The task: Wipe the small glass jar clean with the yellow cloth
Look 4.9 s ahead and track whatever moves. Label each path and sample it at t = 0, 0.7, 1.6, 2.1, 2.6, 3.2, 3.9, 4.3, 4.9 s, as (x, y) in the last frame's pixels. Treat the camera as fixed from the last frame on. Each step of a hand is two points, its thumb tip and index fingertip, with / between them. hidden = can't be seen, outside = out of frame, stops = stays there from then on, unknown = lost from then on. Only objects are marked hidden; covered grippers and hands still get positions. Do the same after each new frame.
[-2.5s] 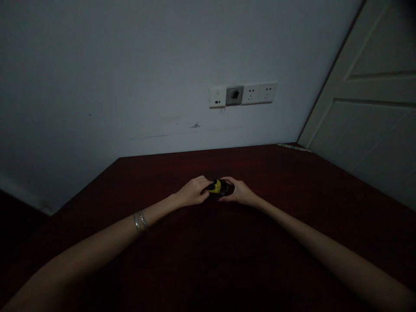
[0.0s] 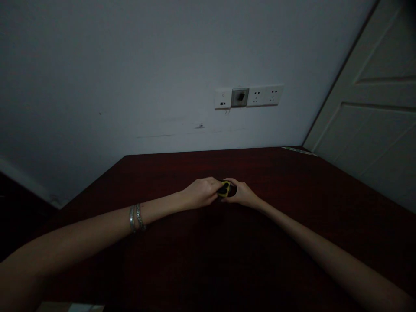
yellow cloth with dark backing: (224, 189) (218, 188) (224, 192) (212, 175) (220, 181) (219, 192) (218, 180) (222, 191) (226, 193)
left hand: (215, 193)/(224, 188) (211, 195)/(219, 186) (215, 200)/(227, 195) (205, 179)/(214, 173) (211, 184)/(221, 180) (212, 200)/(220, 192) (213, 185)/(219, 178) (216, 198)/(221, 194) (216, 199)/(229, 196)

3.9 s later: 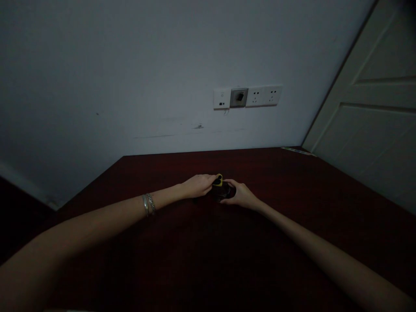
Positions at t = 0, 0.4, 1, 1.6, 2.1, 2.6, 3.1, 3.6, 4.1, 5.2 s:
yellow cloth with dark backing: (218, 181) (221, 193) (226, 195) (215, 163) (208, 143) (225, 155) (246, 166) (248, 173) (242, 172) (235, 171)
small round glass jar: (224, 191) (229, 190) (229, 189) (222, 191) (220, 191) (220, 190) (220, 190) (221, 189) (220, 179) (226, 180)
left hand: (212, 186)/(219, 179) (215, 200)/(220, 195) (215, 201)/(228, 197) (210, 166)/(218, 163) (205, 138)/(206, 136) (224, 152)/(226, 144) (227, 186)/(226, 170) (221, 205)/(223, 178) (224, 191)/(220, 175) (230, 189)/(223, 171)
right hand: (222, 203)/(221, 182) (222, 203)/(222, 182) (223, 202)/(222, 183) (222, 203)/(221, 181) (221, 206)/(220, 177) (233, 172)/(234, 158) (246, 169)/(243, 165) (245, 171)/(239, 166) (241, 173)/(238, 164) (241, 178)/(231, 163)

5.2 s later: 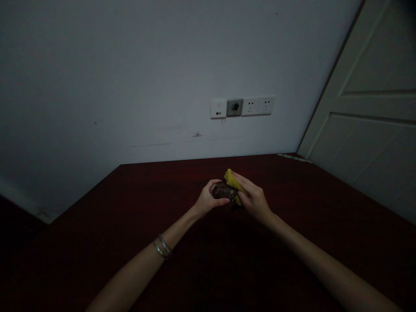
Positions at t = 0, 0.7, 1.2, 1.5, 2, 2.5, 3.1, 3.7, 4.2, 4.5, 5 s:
yellow cloth with dark backing: (233, 183) (231, 184) (244, 179) (241, 184) (232, 181) (223, 177) (235, 179) (233, 176) (226, 177) (222, 177) (235, 174)
small round glass jar: (224, 192) (222, 190) (231, 184) (227, 190) (224, 190) (221, 187) (223, 185) (222, 183) (220, 186) (220, 187) (224, 180)
left hand: (229, 202)/(222, 183) (229, 188)/(219, 185) (231, 201)/(228, 179) (231, 203)/(229, 181) (229, 198)/(225, 187) (220, 184)/(222, 185) (228, 200)/(224, 177) (225, 195)/(223, 182) (221, 191)/(222, 184) (220, 185)/(222, 185) (219, 191)/(223, 182)
right hand: (239, 190)/(229, 175) (224, 200)/(227, 175) (235, 191)/(236, 168) (234, 191)/(232, 171) (234, 194)/(227, 176) (221, 199)/(217, 170) (227, 184)/(226, 169) (227, 184)/(223, 166) (225, 196)/(219, 171) (219, 199)/(217, 172) (223, 189)/(228, 163)

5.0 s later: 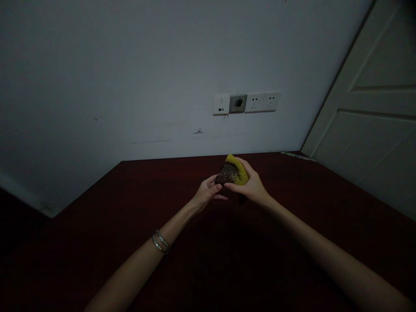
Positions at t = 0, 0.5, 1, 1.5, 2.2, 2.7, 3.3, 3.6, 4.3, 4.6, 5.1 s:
yellow cloth with dark backing: (239, 170) (235, 173) (227, 171) (227, 172) (237, 173) (234, 169) (224, 170) (227, 171) (237, 170) (237, 170) (230, 169)
small round glass jar: (227, 176) (224, 179) (222, 182) (223, 183) (224, 180) (224, 177) (220, 182) (222, 182) (226, 177) (225, 175) (223, 178)
left hand: (222, 187)/(225, 178) (221, 187)/(224, 178) (222, 181)/(224, 179) (219, 178)/(225, 179) (223, 188)/(225, 179) (223, 182)/(224, 176) (221, 178)/(223, 178) (226, 180)/(225, 180) (224, 187)/(226, 173) (224, 183)/(225, 173) (222, 180)/(225, 175)
right hand: (225, 185)/(231, 158) (226, 188)/(225, 161) (225, 192)/(220, 166) (222, 193)/(221, 165) (227, 183)/(226, 162) (226, 190)/(226, 159) (221, 194)/(220, 164) (222, 192)/(224, 162) (225, 185)/(229, 160) (223, 187)/(228, 158) (223, 190)/(224, 161)

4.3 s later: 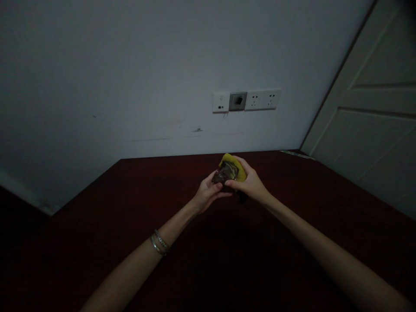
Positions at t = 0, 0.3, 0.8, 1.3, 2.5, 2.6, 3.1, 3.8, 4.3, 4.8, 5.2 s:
yellow cloth with dark backing: (237, 168) (236, 168) (229, 167) (226, 169) (236, 170) (235, 169) (222, 172) (235, 172) (229, 178) (236, 174) (232, 179)
small round glass jar: (226, 175) (224, 173) (222, 177) (221, 178) (222, 177) (222, 177) (217, 181) (216, 173) (205, 168) (219, 177) (210, 171)
left hand: (223, 185)/(226, 172) (223, 182)/(225, 171) (221, 178)/(224, 173) (224, 177)/(224, 176) (220, 180)/(224, 174) (220, 180)/(224, 174) (218, 176)/(220, 175) (222, 186)/(216, 166) (211, 175)/(204, 164) (224, 192)/(220, 166) (218, 181)/(208, 163)
right hand: (224, 183)/(229, 158) (222, 185)/(227, 156) (222, 188)/(223, 159) (223, 188)/(222, 163) (227, 179)/(225, 156) (228, 179)/(224, 157) (224, 189)/(216, 173) (232, 169)/(227, 158) (231, 177)/(222, 166) (234, 171)/(229, 162) (230, 177)/(225, 167)

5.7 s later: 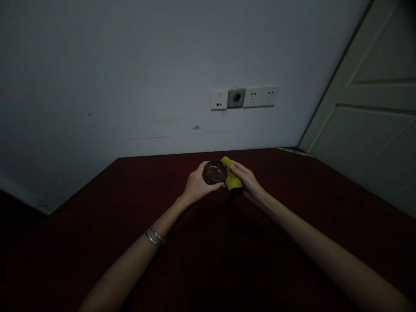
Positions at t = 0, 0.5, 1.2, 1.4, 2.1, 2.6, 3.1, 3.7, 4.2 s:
yellow cloth with dark backing: (232, 176) (235, 171) (232, 169) (230, 170) (233, 167) (224, 176) (230, 175) (236, 172) (234, 173)
small round glass jar: (215, 172) (218, 173) (219, 175) (214, 172) (204, 165) (205, 164) (215, 169) (221, 171) (220, 173)
left hand: (222, 185)/(212, 163) (226, 187)/(212, 163) (226, 185)/(217, 166) (225, 182)/(212, 165) (212, 172)/(202, 160) (214, 171)/(205, 161) (225, 180)/(210, 159) (219, 179)/(213, 162) (223, 184)/(222, 164)
right hand: (231, 166)/(226, 160) (228, 174)/(225, 158) (226, 178)/(221, 160) (220, 181)/(221, 157) (232, 172)/(225, 155) (226, 186)/(219, 164) (228, 165)/(226, 155) (232, 169)/(224, 158) (231, 165)/(222, 158)

